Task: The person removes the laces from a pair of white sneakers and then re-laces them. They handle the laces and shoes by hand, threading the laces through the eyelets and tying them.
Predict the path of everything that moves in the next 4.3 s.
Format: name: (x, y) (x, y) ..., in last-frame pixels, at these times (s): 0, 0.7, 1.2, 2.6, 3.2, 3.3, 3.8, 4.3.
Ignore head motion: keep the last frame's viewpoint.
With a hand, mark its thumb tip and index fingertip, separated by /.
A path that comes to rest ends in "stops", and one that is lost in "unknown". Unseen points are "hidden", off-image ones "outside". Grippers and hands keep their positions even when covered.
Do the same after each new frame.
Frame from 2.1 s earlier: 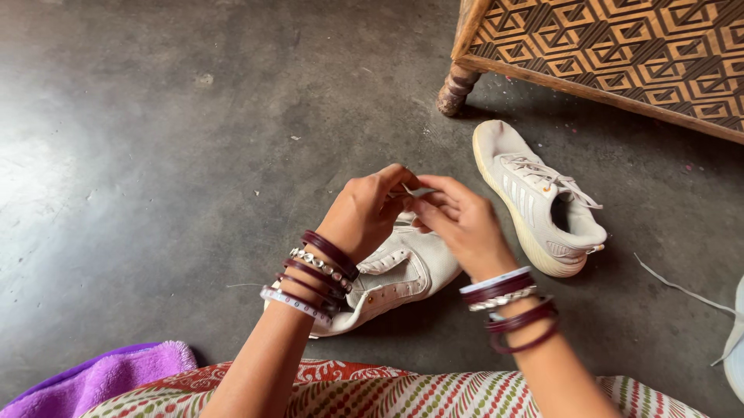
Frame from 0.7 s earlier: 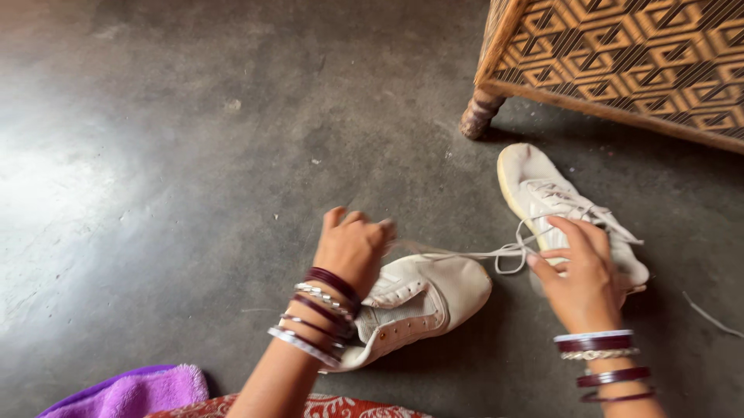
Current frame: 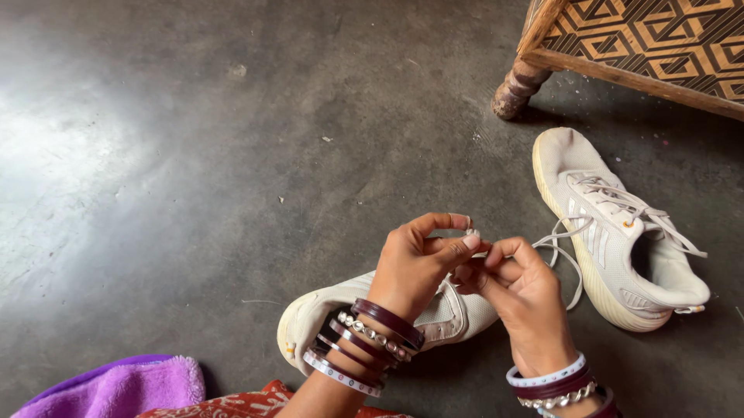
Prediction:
white sneaker: (355, 304) (355, 304) (396, 292) (379, 299) stops
white shoelace: (546, 246) (507, 250) (501, 260) (487, 257) (493, 260) stops
left hand: (470, 238)/(467, 224) (406, 229)/(417, 209) (435, 327)/(447, 298) (445, 329)/(449, 290) (450, 344)/(444, 302) (451, 342)/(448, 305) (452, 336)/(462, 303) (452, 346)/(450, 315)
right hand: (472, 269)/(483, 261) (568, 256)/(564, 231) (494, 345)/(488, 329) (474, 338)/(459, 321) (467, 338)/(456, 319) (465, 338)/(456, 319) (460, 336)/(455, 325) (466, 339)/(456, 328)

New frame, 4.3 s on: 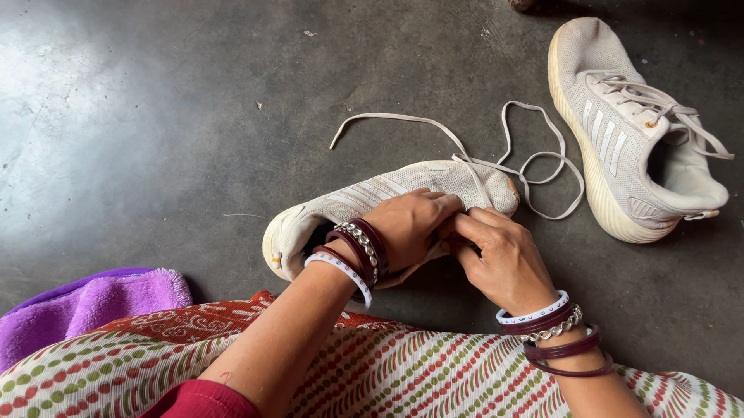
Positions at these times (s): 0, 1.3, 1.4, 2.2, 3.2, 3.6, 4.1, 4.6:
white sneaker: (378, 201) (374, 201) (373, 201) (378, 201) (379, 200) (380, 197) (378, 193) (408, 220)
white shoelace: (496, 165) (498, 167) (500, 169) (500, 164) (500, 162) (511, 160) (504, 159) (501, 168)
left hand: (451, 250)/(450, 221) (440, 250)/(449, 213) (443, 250)/(448, 214) (439, 231)/(442, 220) (443, 227)/(443, 214) (446, 223)/(449, 210) (459, 232)/(447, 206) (420, 211)/(423, 186)
right hand: (464, 244)/(455, 234) (459, 242)/(453, 229) (460, 246)/(457, 232) outside outside (486, 200)/(483, 176) (472, 233)/(464, 203) (458, 243)/(463, 196)

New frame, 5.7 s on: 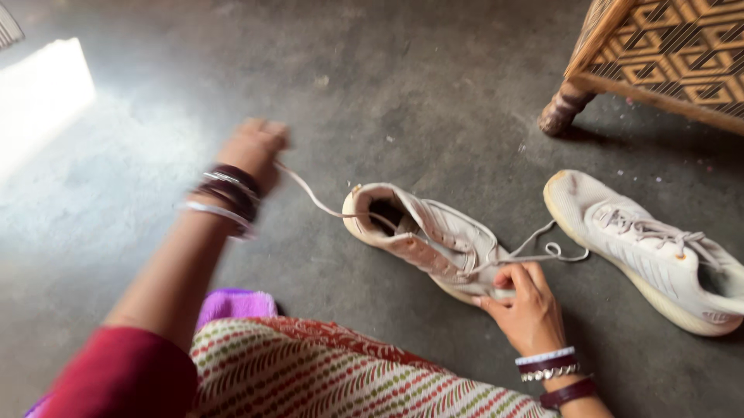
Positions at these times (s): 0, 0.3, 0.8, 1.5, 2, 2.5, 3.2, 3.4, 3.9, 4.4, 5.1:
white sneaker: (432, 242) (429, 251) (431, 246) (424, 225) (422, 219) (416, 202) (423, 210) (390, 234) stops
white shoelace: (331, 211) (315, 221) (511, 261) (408, 204) (446, 271) (487, 274) (562, 273) (532, 294) (483, 259) (523, 237) (442, 181)
left hand: (267, 157)/(285, 145) (394, 221)/(401, 216) (392, 230)/(407, 225) (385, 173)/(390, 166) (322, 149)/(331, 139) (438, 264)/(455, 253) (428, 256)/(444, 245) (465, 252)/(495, 232) (473, 235)/(488, 212) (445, 209)/(465, 200) (380, 111)/(398, 82)
right hand: (478, 299)/(499, 283) (472, 298)/(483, 276) (471, 289)/(472, 275) (457, 297)/(460, 280) (456, 293)/(459, 280) (532, 290)/(538, 294) (717, 302)/(727, 301) (581, 296)/(589, 288) (501, 254)/(513, 262) (565, 267)/(563, 268) (502, 282)/(494, 273)

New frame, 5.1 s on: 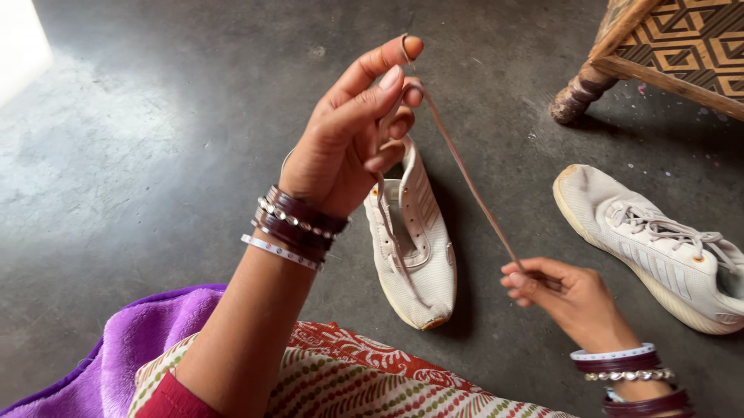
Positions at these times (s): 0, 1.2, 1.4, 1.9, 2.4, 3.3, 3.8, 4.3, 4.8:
white sneaker: (409, 238) (394, 199) (394, 200) (407, 208) (408, 207) (410, 208) (413, 198) (402, 223) (415, 240)
white shoelace: (459, 168) (435, 288) (437, 290) (386, 319) (386, 312) (348, 267) (343, 263) (389, 202) (414, 295)
left hand: (398, 82)/(419, 46) (452, 241)/(451, 207) (454, 235)/(449, 209) (415, 231)/(408, 214) (421, 228)/(418, 223) (425, 243)/(421, 207) (424, 221)/(426, 201) (307, 109)/(312, 97) (397, 181)/(395, 158)
right hand: (516, 278)/(506, 267) (461, 257)/(460, 237) (461, 250)/(461, 248) (445, 247)/(441, 243) (444, 250)/(445, 255) (441, 247)/(442, 245) (428, 248)/(440, 247) (428, 249)/(448, 247) (431, 252)/(453, 248)

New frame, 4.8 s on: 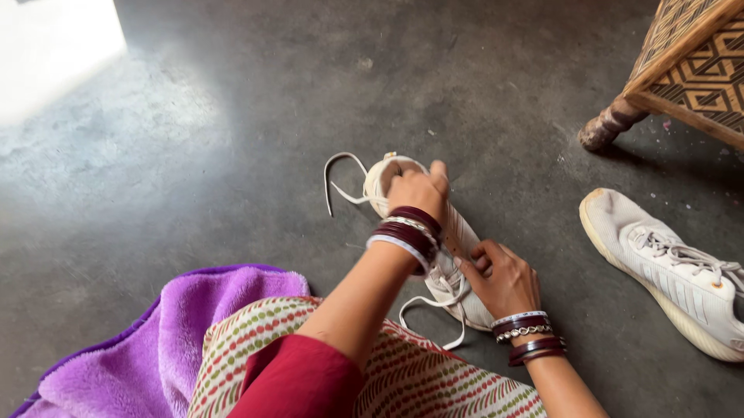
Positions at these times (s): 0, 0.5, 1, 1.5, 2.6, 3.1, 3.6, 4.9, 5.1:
white sneaker: (448, 246) (442, 256) (438, 243) (451, 244) (443, 240) (489, 246) (487, 242) (495, 254) (495, 254)
white shoelace: (436, 302) (433, 304) (358, 167) (330, 197) (327, 194) (335, 218) (334, 217) (525, 245) (524, 243)
left hand: (429, 193)/(430, 172) (441, 225)/(452, 190) (303, 98)/(309, 80) (455, 219)/(455, 197) (414, 192)/(420, 175) (470, 230)/(475, 213) (461, 241)/(466, 210) (514, 195)/(524, 181) (536, 220)/(540, 213)
right hand: (457, 261)/(478, 260) (472, 253)/(475, 249) (470, 253)/(475, 253) (470, 251)/(478, 253) (482, 263)/(482, 253) (547, 271)/(533, 245) (544, 275)/(532, 247) (559, 252)/(568, 215) (532, 239)/(522, 225)

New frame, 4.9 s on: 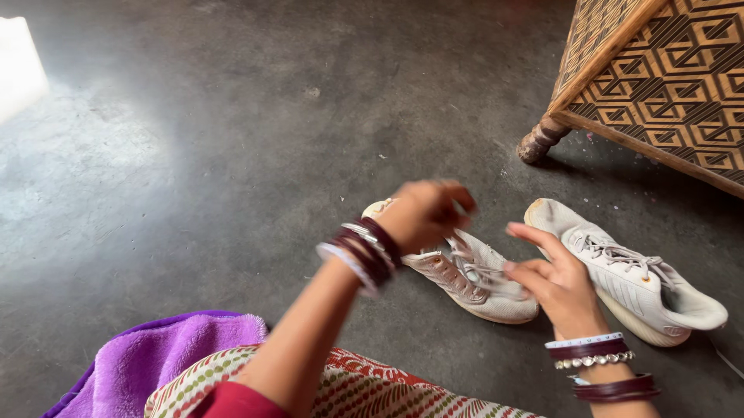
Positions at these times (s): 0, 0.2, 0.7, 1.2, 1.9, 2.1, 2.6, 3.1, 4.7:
white shoelace: (477, 267) (476, 264) (481, 245) (506, 274) (485, 272) (604, 356) (673, 398) (635, 385) (331, 141)
left hand: (462, 219)/(470, 205) (484, 241)/(488, 234) (423, 218)/(431, 214) (406, 197)/(414, 184) (257, 56)/(245, 32) (517, 45)/(531, 16) (692, 282)/(707, 252) (648, 315)/(671, 289) outside
right hand: (509, 268)/(513, 231) (483, 259)/(473, 245) (535, 273)/(523, 274) (541, 280)/(536, 270) outside/(719, 231) outside (731, 330)/(704, 297) (660, 343)/(662, 314) (476, 290)/(477, 281)

